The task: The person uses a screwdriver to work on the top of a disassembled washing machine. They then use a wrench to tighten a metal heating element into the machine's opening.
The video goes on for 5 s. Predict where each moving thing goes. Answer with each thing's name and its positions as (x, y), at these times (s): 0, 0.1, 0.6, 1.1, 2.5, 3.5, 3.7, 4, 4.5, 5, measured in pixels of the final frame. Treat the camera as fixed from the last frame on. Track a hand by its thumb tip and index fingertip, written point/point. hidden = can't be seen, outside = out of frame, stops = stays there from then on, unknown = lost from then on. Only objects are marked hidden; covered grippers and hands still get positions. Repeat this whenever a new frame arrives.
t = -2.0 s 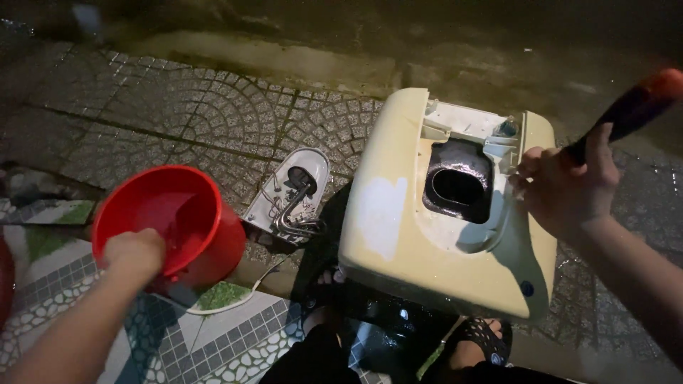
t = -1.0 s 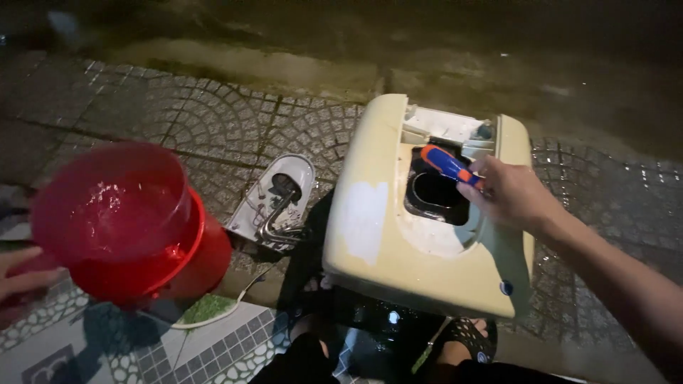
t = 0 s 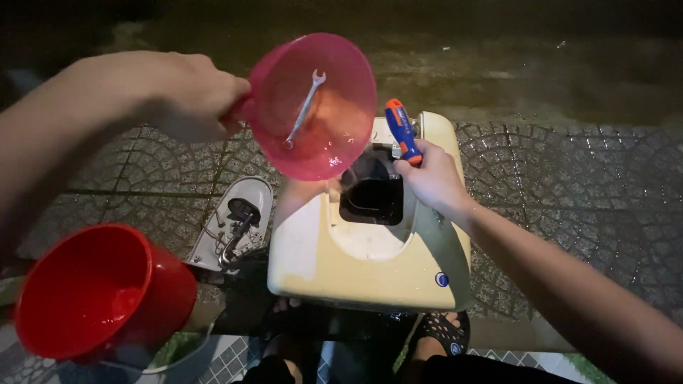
blue and orange screwdriver: (406, 139) (404, 141) (403, 144) (393, 145) (415, 128) (416, 125) (419, 122) (414, 121) (400, 127) (364, 168)
pink plastic water scoop: (312, 107) (323, 107) (333, 93) (71, 244) (100, 304) stops
silver combination wrench: (304, 110) (314, 107) (328, 95) (290, 200) (209, 191) hidden hidden hidden hidden hidden
left hand: (222, 129)/(221, 127) (237, 125)/(236, 121) (218, 162)/(211, 143) (12, 292)/(14, 318) (195, 218)/(192, 204) (205, 197)/(208, 207) (202, 194)/(202, 206) (201, 207)/(200, 193) (216, 177)/(184, 162) (242, 243)/(235, 241)
right hand: (405, 167)/(402, 166) (404, 169)/(402, 168) (402, 169)/(399, 161) (392, 173)/(393, 164) (432, 149)/(417, 155) (433, 151)/(418, 146) (434, 150)/(421, 144) (431, 148)/(415, 147) (416, 155)/(403, 153) (374, 200)/(376, 165)

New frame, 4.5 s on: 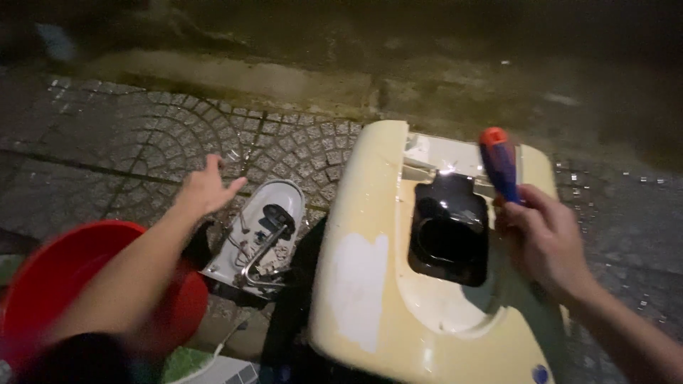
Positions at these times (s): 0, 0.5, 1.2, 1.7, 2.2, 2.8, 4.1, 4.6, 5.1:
blue and orange screwdriver: (504, 176) (448, 213) (486, 236) stops
silver combination wrench: hidden hidden (329, 290) (403, 354) (408, 348) (441, 335) (315, 268) (385, 272) (418, 277)
metal heating element with black flange: (265, 249) (271, 241) (360, 251) (418, 275) (430, 229) (448, 216) (403, 225) (398, 225) (392, 222)
left hand: (249, 184)/(215, 162) (265, 258)/(256, 254) (307, 262)/(317, 257) (394, 354)/(399, 307) (392, 362)/(398, 333) (437, 349)/(442, 327) (346, 284)/(349, 285) (436, 281)/(430, 281) (455, 284)/(447, 274)
right hand: (515, 211)/(495, 203) (450, 253)/(457, 211) (457, 365)/(438, 220) outside/(502, 291) outside/(513, 287) (589, 363)/(525, 279) (448, 322)/(469, 275) (434, 324)/(467, 281) (427, 318)/(462, 276)

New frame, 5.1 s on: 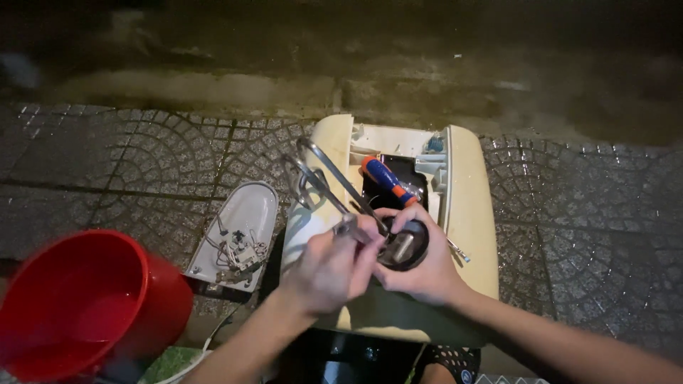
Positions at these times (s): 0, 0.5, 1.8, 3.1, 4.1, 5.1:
silver combination wrench: (352, 229) (313, 209) (327, 217) (330, 246) stops
metal heating element with black flange: (341, 195) (345, 195) (334, 186) (339, 184) (338, 185) (333, 176)
left hand: (382, 231)/(375, 224) (327, 223)/(285, 168) (352, 208)/(340, 218) (353, 243)/(345, 239) (360, 238)/(357, 236) (364, 231)/(354, 233)
right hand: (371, 269)/(398, 231) (372, 262)/(387, 207) (361, 250)/(383, 197) (359, 250)/(383, 199) (362, 248)/(383, 198) (359, 244)/(384, 190)

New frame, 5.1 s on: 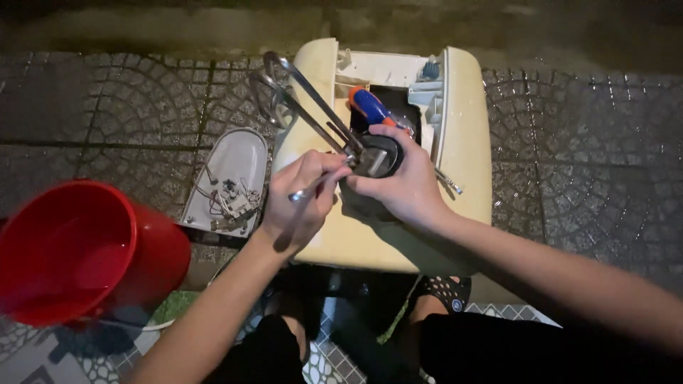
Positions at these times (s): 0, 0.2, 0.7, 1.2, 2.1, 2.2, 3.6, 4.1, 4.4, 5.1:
silver combination wrench: (319, 180) (322, 184) (317, 178) (322, 179) (313, 177) (319, 176) (341, 191) (308, 224) (300, 230) (286, 221)
metal heating element with black flange: (320, 115) (322, 117) (316, 124) (314, 124) (314, 128) (312, 128) (299, 133) (300, 153) (292, 157) (329, 128)
left hand: (351, 168)/(341, 170) (355, 169)/(345, 173) (350, 167)/(338, 169) (354, 171)/(343, 175) (349, 167)/(341, 170) (352, 167)/(344, 168) (333, 166)/(341, 149) (325, 191)/(327, 164) (318, 189)/(325, 168) (342, 202)/(327, 178)
right hand: (348, 185)/(374, 130) (349, 184)/(373, 131) (350, 183)/(365, 128) (353, 183)/(364, 127) (353, 184)/(366, 126) (353, 183)/(365, 125) (347, 193)/(386, 144) (360, 203)/(416, 172) (365, 207)/(420, 185) (353, 202)/(410, 152)

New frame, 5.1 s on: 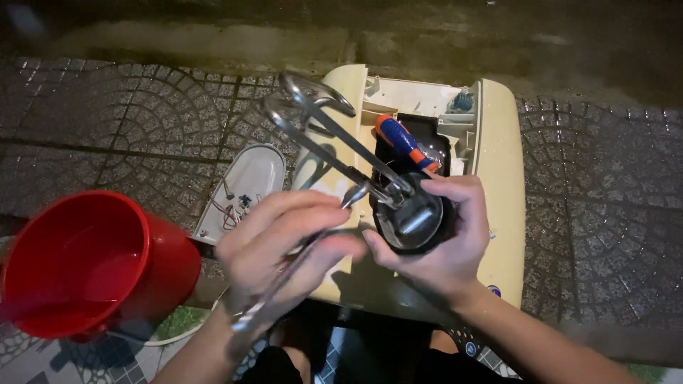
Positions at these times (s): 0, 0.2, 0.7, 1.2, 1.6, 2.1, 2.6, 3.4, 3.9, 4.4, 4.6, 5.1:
blue and orange screwdriver: (413, 151) (413, 151) (413, 151) (413, 151) (413, 151) (413, 151) (413, 151) (413, 151) (415, 148) (374, 177) (316, 178) (342, 212)
silver combination wrench: (299, 258) (306, 242) (319, 244) (282, 234) (317, 259) (316, 262) (321, 268) (309, 255) (410, 185) (376, 171) (265, 175) hidden
metal heating element with black flange: (347, 158) (352, 156) (351, 159) (371, 140) (357, 153) (351, 160) (351, 161) (363, 154) (603, 64) (580, 73) (496, 96) (413, 132)
left hand: (358, 240)/(343, 215) (339, 200)/(340, 195) (344, 193)/(349, 188) (324, 186)/(317, 186) (362, 219)/(351, 222) (360, 222)/(346, 225) (360, 226)/(350, 231) (347, 211)/(341, 213) (406, 175)/(423, 162) (374, 176)/(380, 152) (311, 201)/(322, 179) (334, 237)/(336, 205)
right hand: (368, 234)/(429, 187) (372, 226)/(425, 182) (370, 226)/(418, 182) (388, 217)/(437, 178) (385, 241)/(448, 193) (380, 245)/(444, 198) (380, 242)/(444, 197) (388, 235)/(448, 188) (591, 130)/(575, 138) (566, 132)/(547, 147) (499, 169)/(508, 160) (421, 209)/(476, 188)

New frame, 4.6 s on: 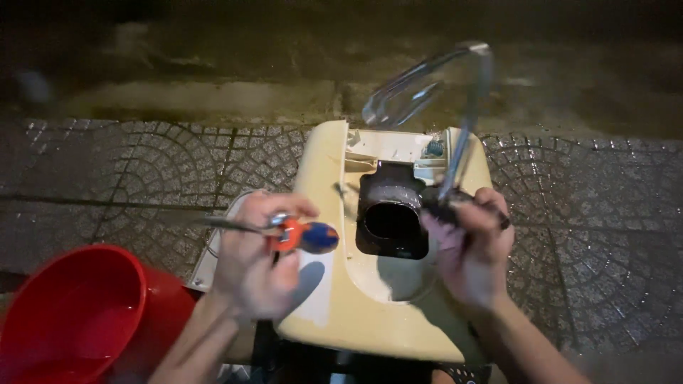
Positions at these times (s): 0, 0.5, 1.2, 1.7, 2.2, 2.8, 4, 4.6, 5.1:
blue and orange screwdriver: (293, 234) (325, 257) (334, 245) (335, 253) (324, 256) (320, 276) (318, 265) (345, 260) (332, 258)
silver combination wrench: (251, 227) hidden hidden hidden (321, 288) (316, 310) (314, 293) (334, 291) (331, 277)
metal heating element with black flange: (461, 144) (389, 177) (382, 177) (383, 178) (378, 179) (377, 174) (371, 177) (378, 181) (382, 186)
left hand: (295, 249)/(304, 228) (320, 279)/(322, 247) (326, 262)/(352, 225) (322, 266)/(343, 226) (323, 291)/(337, 254) (328, 286)/(330, 267) (332, 277)/(330, 257) (334, 279)/(333, 261) (330, 283)/(340, 252)
right hand: (470, 211)/(479, 200) (402, 249)/(450, 229) (393, 241)/(439, 230) (395, 240)/(442, 229) (389, 272)/(454, 266) (396, 270)/(464, 270) (389, 266)/(448, 266) (393, 262)/(442, 270) (395, 268)/(454, 258)

